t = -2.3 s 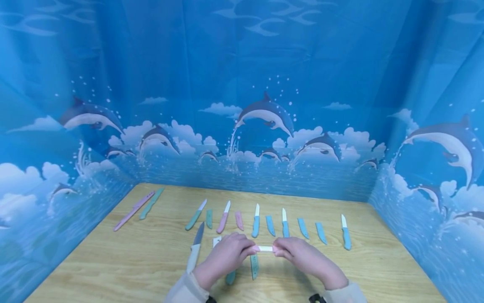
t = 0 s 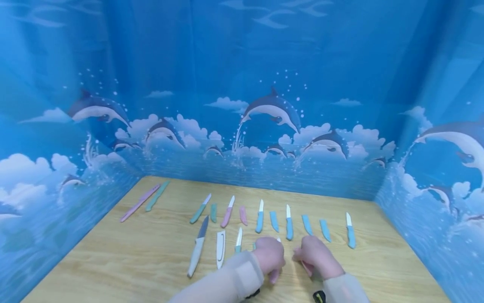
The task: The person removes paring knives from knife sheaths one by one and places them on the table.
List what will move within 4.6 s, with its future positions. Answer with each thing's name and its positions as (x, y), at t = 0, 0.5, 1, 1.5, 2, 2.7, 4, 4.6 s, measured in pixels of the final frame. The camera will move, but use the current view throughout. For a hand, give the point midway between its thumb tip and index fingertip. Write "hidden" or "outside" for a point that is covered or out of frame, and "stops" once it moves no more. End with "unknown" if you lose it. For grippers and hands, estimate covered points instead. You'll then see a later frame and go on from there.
small pink knife sheath: (306, 268) (299, 271) (297, 270) stops
mint green knife with white blade: (153, 202) (153, 202) (153, 202) (153, 202) (154, 199) (156, 195) (163, 182) (205, 190)
mint green knife sheath: (162, 189) (162, 189) (162, 189) (162, 189) (162, 189) (163, 186) (174, 173) (221, 183)
right hand: (297, 257) (293, 266) (292, 266) (292, 266) (292, 265) (293, 268) (299, 241) (284, 226)

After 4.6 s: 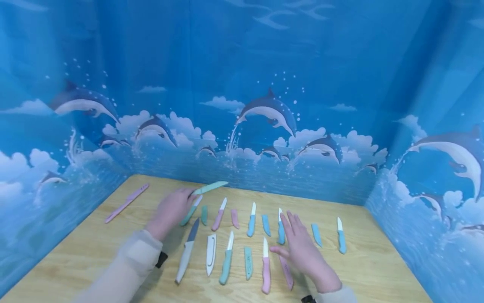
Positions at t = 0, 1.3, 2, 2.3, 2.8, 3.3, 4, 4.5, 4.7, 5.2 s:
mint green knife with white blade: (197, 193) (257, 245) (259, 246) stops
mint green knife sheath: (215, 186) (269, 245) (271, 247) (273, 248) stops
left hand: (195, 194) (255, 247) stops
right hand: (276, 231) (264, 246) (263, 248) (263, 248) (265, 249) stops

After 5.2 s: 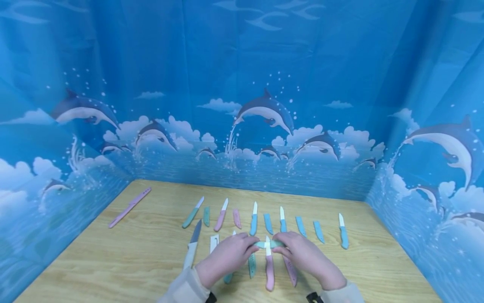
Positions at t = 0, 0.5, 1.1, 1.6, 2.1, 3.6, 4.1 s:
mint green knife sheath: (276, 244) (278, 244) (278, 244) (280, 243) (282, 242) (285, 242) (303, 231)
right hand: (270, 246) (271, 247) (272, 247) (274, 247) (276, 247) (279, 245) (297, 233)

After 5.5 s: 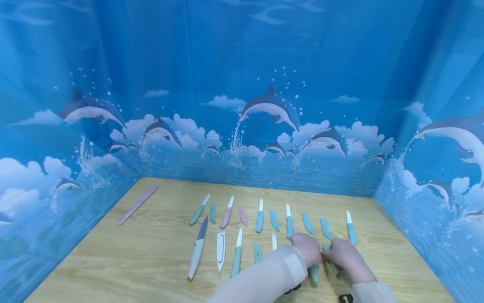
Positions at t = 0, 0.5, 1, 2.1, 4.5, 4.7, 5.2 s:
large pink knife with steel blade: (132, 210) (132, 210) (132, 210) (132, 210) (170, 187) (195, 191) (240, 217)
large pink slotted knife sheath: (148, 194) (148, 194) (148, 194) hidden (184, 178) (211, 182) (260, 214)
right hand: (326, 257) (327, 260) (326, 260) (325, 259) (311, 227) (299, 225) (279, 227)

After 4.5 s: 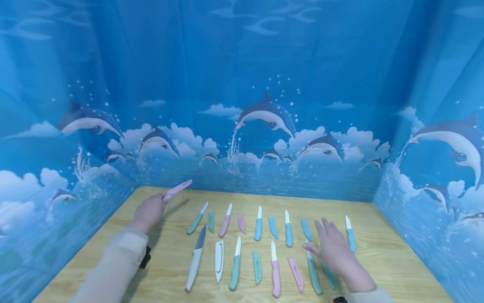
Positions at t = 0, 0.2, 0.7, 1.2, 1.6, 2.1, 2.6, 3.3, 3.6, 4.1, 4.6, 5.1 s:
large pink knife with steel blade: (166, 197) (192, 201) (238, 226) (260, 247) (265, 250) stops
large pink slotted knife sheath: (181, 187) (208, 190) (258, 222) (274, 244) (279, 247) (280, 249) (281, 249) (284, 248) (284, 249) (286, 249) (288, 249) (290, 247)
left hand: (169, 199) (190, 203) (236, 231) (259, 251) (264, 254) (266, 255) (266, 255) (264, 256) (264, 256) (263, 256) (263, 256) (259, 255)
right hand: (309, 234) (297, 232) (277, 234) (272, 247) (274, 248) (276, 249) (276, 250) (279, 251) (280, 251) (282, 251) stops

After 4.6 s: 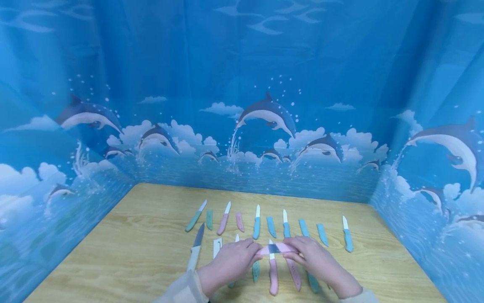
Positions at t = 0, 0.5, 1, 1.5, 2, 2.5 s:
large pink slotted knife sheath: (287, 247) (289, 246) (291, 246) (293, 246) (299, 246) (301, 245)
right hand: (282, 249) (283, 249) (286, 248) (288, 248) (294, 248) (297, 246)

